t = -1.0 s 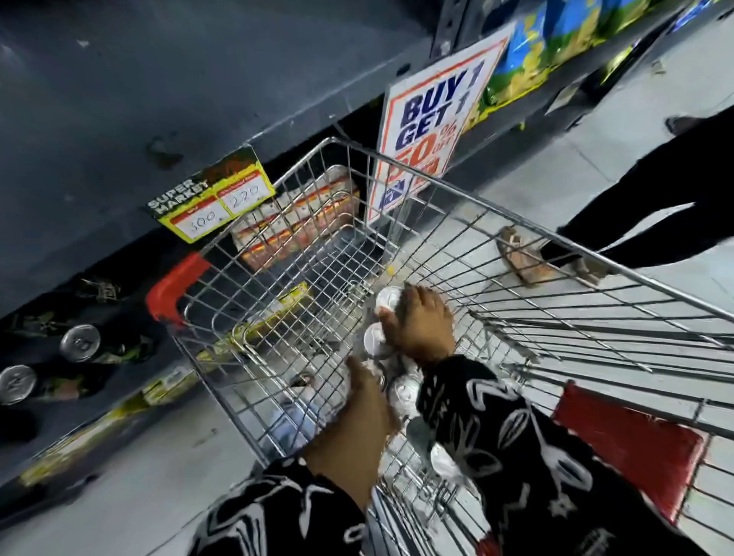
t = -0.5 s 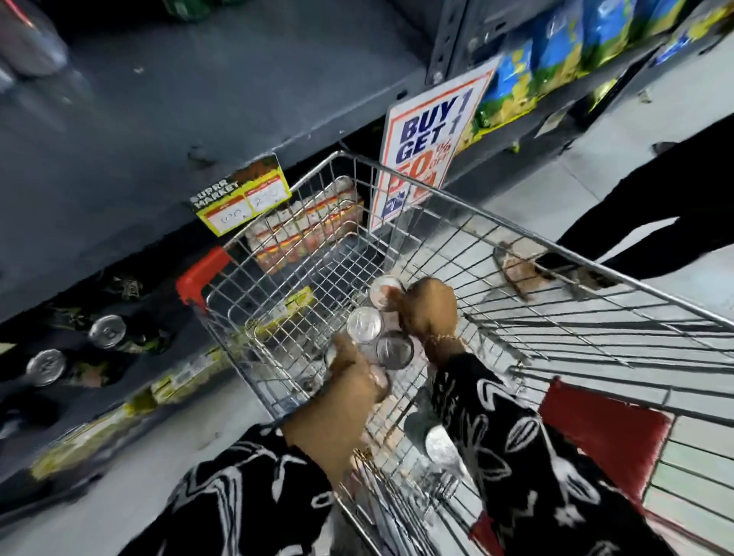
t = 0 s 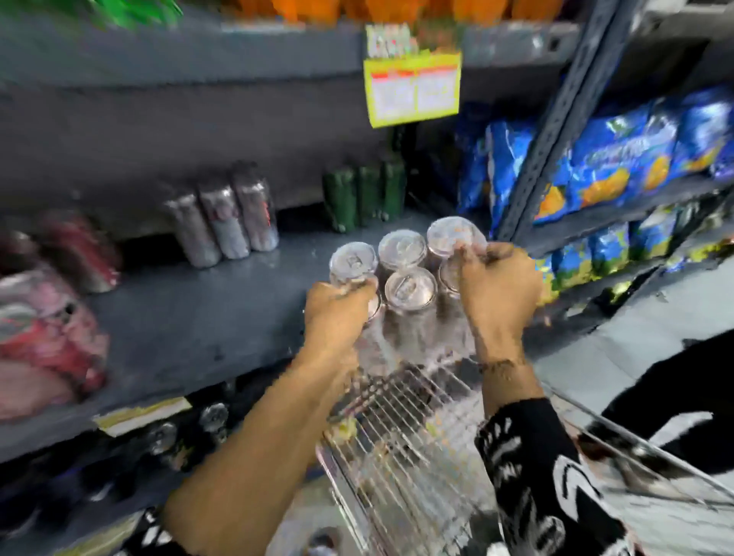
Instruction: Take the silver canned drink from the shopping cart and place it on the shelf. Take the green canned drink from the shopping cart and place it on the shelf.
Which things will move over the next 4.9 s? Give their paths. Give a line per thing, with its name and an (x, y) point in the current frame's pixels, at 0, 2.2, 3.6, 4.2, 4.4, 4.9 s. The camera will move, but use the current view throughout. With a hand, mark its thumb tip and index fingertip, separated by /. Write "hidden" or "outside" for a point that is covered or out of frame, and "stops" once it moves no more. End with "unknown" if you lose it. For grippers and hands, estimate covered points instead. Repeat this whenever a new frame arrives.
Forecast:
six-pack of silver cans: (405, 296) hidden (212, 271) stops
six-pack of green cans: hidden (505, 521) (363, 228) (398, 222) (403, 221) (409, 224)
left hand: (376, 280)/(372, 297) (465, 471)/(471, 511) (326, 215)/(322, 219) (377, 217)/(367, 225) (386, 216)/(376, 226) (390, 222)/(374, 229)
right hand: (465, 239)/(471, 248) (511, 480)/(539, 525) (389, 223)/(406, 223) (423, 205)/(430, 206) (428, 206)/(435, 204) (433, 207)/(443, 204)

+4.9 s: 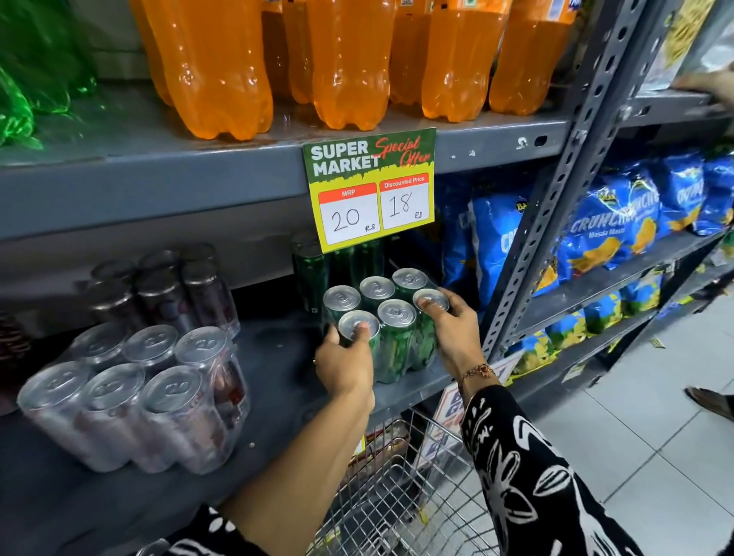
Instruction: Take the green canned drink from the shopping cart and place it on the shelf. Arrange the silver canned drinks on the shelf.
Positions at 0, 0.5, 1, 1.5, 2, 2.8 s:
six-pack of silver cans: (140, 395) (140, 395) (148, 390) (159, 403) (177, 408) (180, 406)
left hand: (364, 319)/(347, 322) (356, 319)/(330, 313) (41, 389)/(34, 382) (68, 407)/(75, 394) (91, 427)/(86, 411) (90, 426)/(91, 410)
right hand: (413, 298)/(425, 291) (419, 304)/(440, 298) (140, 388)/(211, 353) (191, 381)/(206, 364) (217, 370)/(221, 367) (232, 367)/(233, 359)

